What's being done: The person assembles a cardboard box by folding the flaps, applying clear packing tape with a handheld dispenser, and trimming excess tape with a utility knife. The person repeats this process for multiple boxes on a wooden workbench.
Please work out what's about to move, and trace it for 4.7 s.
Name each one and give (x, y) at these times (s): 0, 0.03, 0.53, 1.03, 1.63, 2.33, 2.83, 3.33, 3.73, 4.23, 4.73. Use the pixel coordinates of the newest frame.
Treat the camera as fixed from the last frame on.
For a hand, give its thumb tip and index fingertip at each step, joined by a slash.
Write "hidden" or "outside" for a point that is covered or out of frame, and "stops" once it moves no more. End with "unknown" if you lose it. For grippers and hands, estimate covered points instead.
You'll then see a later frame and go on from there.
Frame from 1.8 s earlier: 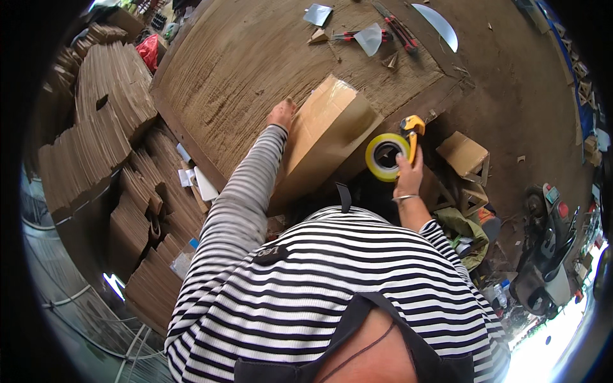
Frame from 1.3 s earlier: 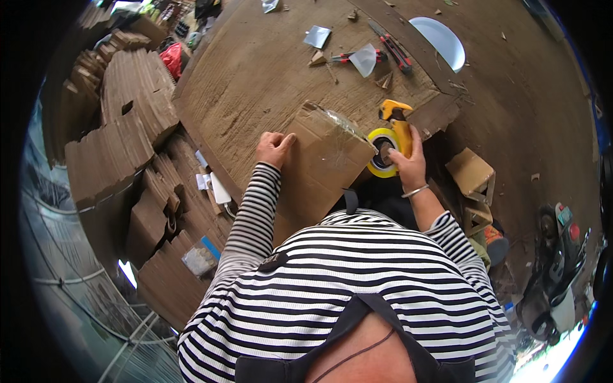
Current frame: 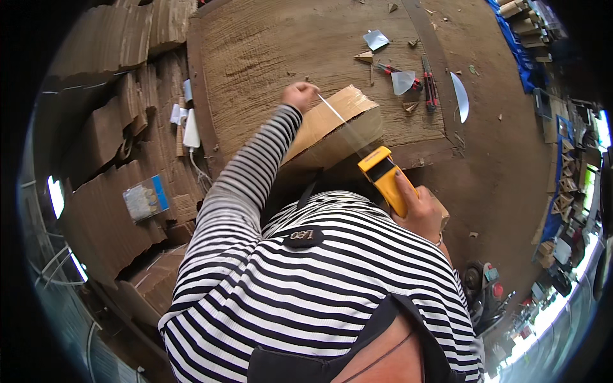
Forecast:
triangular cardboard box: (328, 137) (326, 137) (340, 136) (339, 143) (332, 145) (336, 150) (331, 135) (298, 100) (274, 99) (279, 81) (283, 79)
yellow tape dispenser with tape roll: (383, 177) (384, 179) (371, 166) (377, 174) (374, 173) (372, 161) (353, 144) (343, 131) (322, 103) (335, 125) (317, 97)
left hand: (318, 93)/(320, 95) (312, 86)/(315, 88) (325, 90)/(326, 92) (331, 100)/(329, 103) (341, 109)/(329, 100) (337, 134)/(337, 114) (340, 87)/(316, 94) (303, 51)/(289, 58) (317, 61)/(297, 64) (281, 25)/(269, 35) (279, 21)/(266, 35)
right hand: (396, 206)/(396, 171) (397, 210)/(397, 174) (381, 195)/(383, 159) (384, 197)/(387, 168) (383, 193)/(385, 169) (378, 183)/(378, 157) (362, 174)/(363, 144) (354, 155)/(349, 129) (333, 126)/(325, 98) (345, 150)/(341, 119) (322, 112)/(320, 92)

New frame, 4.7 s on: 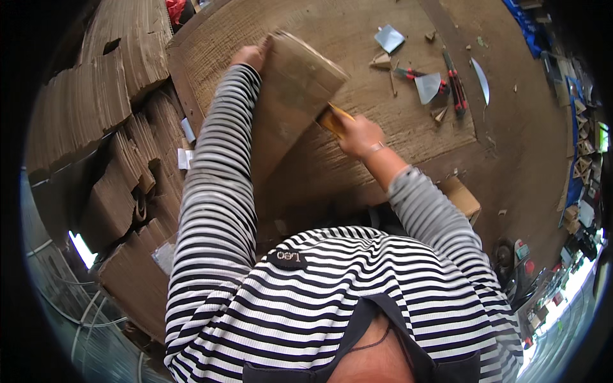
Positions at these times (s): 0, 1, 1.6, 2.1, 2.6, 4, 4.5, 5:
triangular cardboard box: (289, 103) (341, 174) (305, 163) (311, 150) (331, 160) (325, 152) (321, 160) (315, 170)
yellow tape dispenser with tape roll: (334, 121) (424, 166) (444, 160) (442, 176) (425, 151) (439, 148) stops
red and black utility knife: (455, 87) (455, 87) (455, 87) (455, 87) (455, 87) (397, 127) (398, 140) (366, 144)
left hand: (266, 38)/(256, 54) (323, 214)/(303, 195) (338, 173)/(330, 172) (304, 145)/(285, 130) (325, 167)/(299, 167) (305, 185)/(290, 166) (313, 174)/(296, 160) (325, 163)/(303, 155)
right hand: (344, 137)/(336, 114) (420, 159)/(436, 135) (437, 157)/(451, 127) (435, 175)/(452, 156) (425, 145)/(429, 130) (406, 141)/(403, 125) (401, 153)/(398, 129) (373, 159)/(378, 141)

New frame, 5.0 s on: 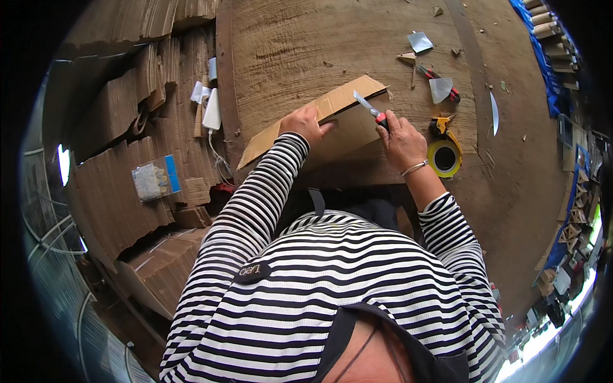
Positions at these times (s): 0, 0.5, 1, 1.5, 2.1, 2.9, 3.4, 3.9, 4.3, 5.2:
triangular cardboard box: (321, 129) (321, 129) (325, 129) (320, 130) (328, 127) (323, 122) (328, 125) stops
red and black utility knife: (376, 115) (369, 110) (451, 119) (449, 114) (393, 72) (400, 114) (387, 118) (410, 118) (416, 117) (414, 106)
left hand: (332, 125)/(314, 112) (334, 123)/(313, 113) (329, 123)/(312, 113) (328, 124)/(311, 112) (289, 115)/(281, 116) (259, 153)/(239, 155) (326, 134)/(312, 106) stops
right hand: (379, 130)/(388, 115) (371, 123)/(381, 111) (443, 128)/(451, 121) (435, 119)/(441, 115) (378, 78)/(391, 86) (392, 118)/(397, 109) (393, 132)/(397, 120) (421, 124)/(420, 118) (433, 123)/(432, 120) (423, 117)/(423, 116)

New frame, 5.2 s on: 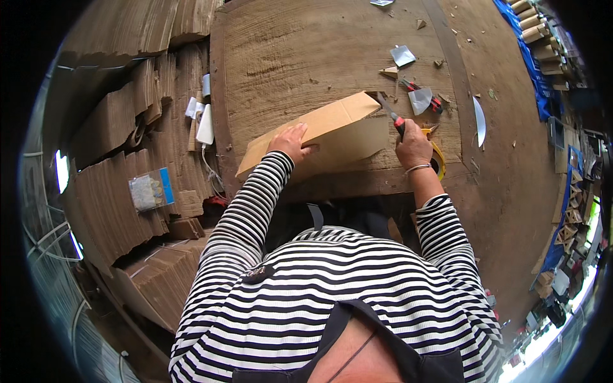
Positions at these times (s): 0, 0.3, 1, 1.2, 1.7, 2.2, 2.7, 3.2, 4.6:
triangular cardboard box: (318, 142) (319, 137) (308, 135) (286, 126) (305, 134) (308, 127) (309, 125) (316, 123) (354, 132)
red and black utility knife: (396, 119) (430, 114) (364, 94) (359, 101) (402, 155) (356, 102) (359, 97) (424, 96) (448, 123)
left hand: (314, 147)/(303, 125) (315, 144)/(305, 128) (262, 147)/(255, 159) (240, 159)/(241, 157) (244, 168)/(223, 171) (325, 119)/(307, 100) (325, 121)/(306, 102) (322, 123)/(306, 104) (357, 131)/(360, 125)
right hand: (405, 129)/(405, 128) (425, 125)/(428, 121) (362, 105)/(370, 99) (352, 103)/(354, 79) (393, 157)/(403, 143) (368, 112)/(368, 107) (375, 101)/(375, 99) (416, 101)/(417, 100) (425, 144)/(437, 130)

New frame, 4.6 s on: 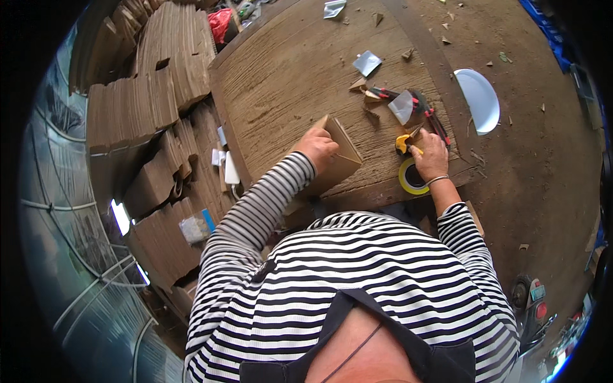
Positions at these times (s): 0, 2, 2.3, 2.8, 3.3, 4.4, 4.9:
triangular cardboard box: (328, 161) (262, 182) (262, 185) (283, 175) (283, 176) (287, 172) (287, 166)
yellow tape dispenser with tape roll: (413, 167) (363, 194) stops
red and black utility knife: (433, 120) (432, 95) (297, 120) (276, 137) (270, 142) (320, 206) (325, 226)
left hand: (331, 158)/(332, 153) (233, 177)/(236, 155) (250, 154)/(264, 128) (277, 131)/(284, 120) (278, 134)/(286, 126) (289, 127)/(295, 123) (290, 118)/(295, 113)
right hand: (413, 148)/(422, 130) (431, 109)/(436, 95) (308, 127)/(294, 104) (292, 145)/(267, 124) (288, 147)/(262, 130) (329, 208)/(307, 193) (340, 226)/(323, 210)

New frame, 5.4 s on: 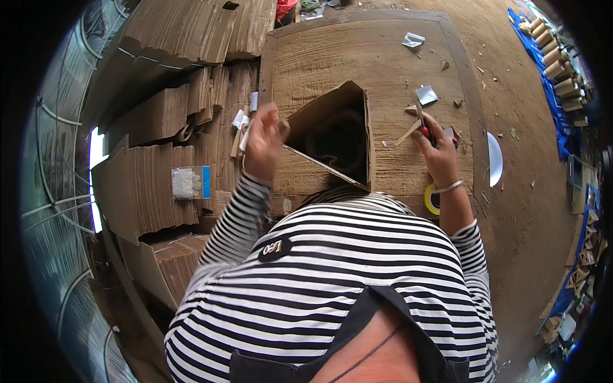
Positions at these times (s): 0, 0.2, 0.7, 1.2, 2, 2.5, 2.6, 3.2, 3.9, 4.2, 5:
triangular cardboard box: (333, 139) (327, 136) (331, 164) (340, 167) (340, 169) (348, 162) (350, 159) (355, 147) (313, 153) (282, 170) (305, 177)
red and black utility knife: (424, 126) (389, 83) (393, 167) (364, 106) (378, 133) (389, 163) (392, 163) (434, 163) (339, 94) (334, 144) (287, 130)
left hand: (290, 121)/(277, 104) (280, 123)/(278, 117) (326, 111)/(341, 105) (338, 104)/(353, 108) (338, 106)/(349, 113) (345, 101)/(356, 108) (346, 101)/(356, 109) (329, 148)/(332, 116) (269, 143)/(269, 141) (248, 128)/(261, 127) (277, 132)/(292, 125)
right hand: (414, 133)/(419, 110) (378, 87)/(379, 71) (391, 173)/(385, 146) (367, 119)/(360, 95) (383, 140)/(370, 119) (402, 172)/(389, 151) (407, 175)/(395, 156) (428, 174)/(422, 154) (329, 89)/(324, 78) (325, 140)/(319, 124) (297, 134)/(275, 121)

